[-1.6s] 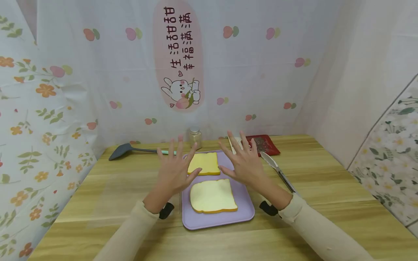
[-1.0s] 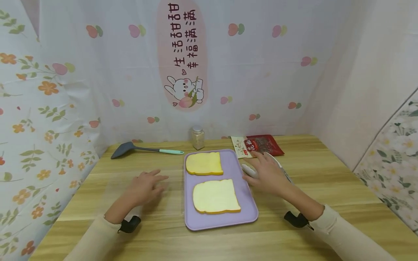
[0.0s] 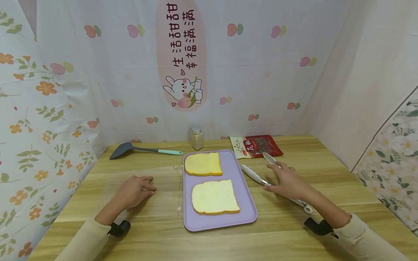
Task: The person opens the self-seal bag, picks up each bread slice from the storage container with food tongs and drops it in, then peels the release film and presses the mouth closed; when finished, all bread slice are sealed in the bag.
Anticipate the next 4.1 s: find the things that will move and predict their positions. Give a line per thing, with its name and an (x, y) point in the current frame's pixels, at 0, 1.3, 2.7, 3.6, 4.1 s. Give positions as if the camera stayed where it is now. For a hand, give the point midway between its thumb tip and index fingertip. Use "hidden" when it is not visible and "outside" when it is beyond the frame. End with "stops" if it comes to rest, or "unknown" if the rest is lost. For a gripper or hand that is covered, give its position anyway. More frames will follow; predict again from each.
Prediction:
left hand: (156, 193) (154, 191) (152, 188) (145, 181) (147, 183)
right hand: (268, 177) (185, 184) (173, 194) stops

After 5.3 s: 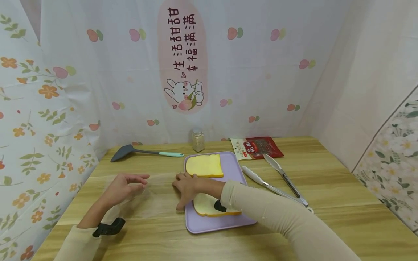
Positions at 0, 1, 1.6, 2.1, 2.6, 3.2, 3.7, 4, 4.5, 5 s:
right hand: (175, 198) (182, 194) (196, 190) (213, 190) (231, 192) (245, 189) (260, 183) (269, 180) (277, 180) (275, 182)

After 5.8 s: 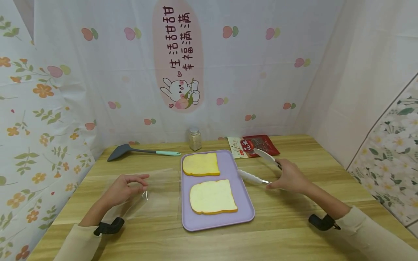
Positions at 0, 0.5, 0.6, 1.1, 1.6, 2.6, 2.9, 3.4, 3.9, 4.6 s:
metal tongs with white tips: (270, 173) (264, 180) (263, 183) (259, 188) (255, 189) (251, 187) (250, 187) (250, 188) (249, 188) (235, 183)
pale white bread slice: (213, 196) (213, 196) (213, 196) (213, 196) (213, 196) (213, 196) (211, 197) (209, 197) (206, 195) (193, 189)
right hand: (271, 175) (264, 180) (262, 182) (256, 188) (251, 189) (248, 187) (247, 188) (247, 190) (244, 190) (232, 185)

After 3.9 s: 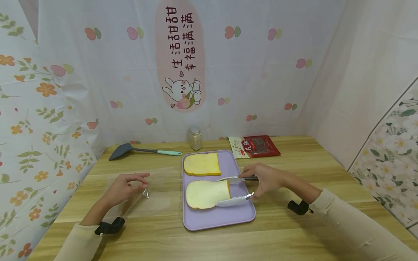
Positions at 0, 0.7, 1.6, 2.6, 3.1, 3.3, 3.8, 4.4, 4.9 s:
metal tongs with white tips: (250, 188) (236, 183) (221, 183) (212, 181) (211, 180) (209, 180) (204, 182) (203, 182) (196, 184)
pale white bread slice: (208, 194) (194, 188) (180, 190) (173, 188) (172, 185) (170, 185) (165, 187) (164, 188) (157, 191)
right hand: (246, 190) (233, 185) (218, 184) (210, 182) (209, 180) (207, 180) (202, 182) (201, 182) (195, 185)

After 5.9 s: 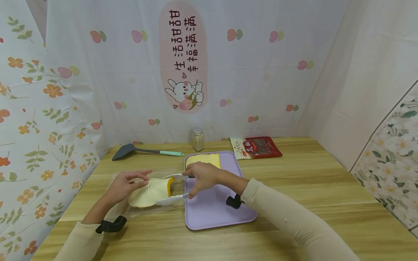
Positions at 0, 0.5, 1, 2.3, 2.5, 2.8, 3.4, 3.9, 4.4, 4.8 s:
metal tongs with white tips: (188, 186) (185, 186) (183, 185) (183, 184) (183, 185) (185, 186) (195, 186) (212, 186) (227, 183) (235, 179)
right hand: (186, 187) (184, 187) (182, 186) (183, 185) (184, 186) (185, 187) (195, 188) (211, 188) (226, 184) (234, 180)

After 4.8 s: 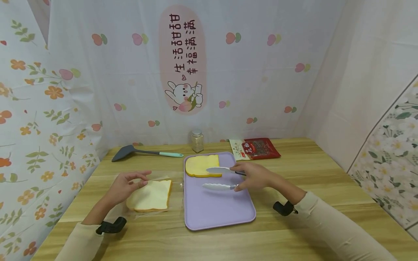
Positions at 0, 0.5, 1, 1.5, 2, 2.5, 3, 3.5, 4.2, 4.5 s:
metal tongs with white tips: (234, 180) (239, 174) (242, 170) (243, 168) (241, 167) (242, 165) stops
right hand: (233, 180) (238, 175) (242, 170) (242, 168) (240, 167) stops

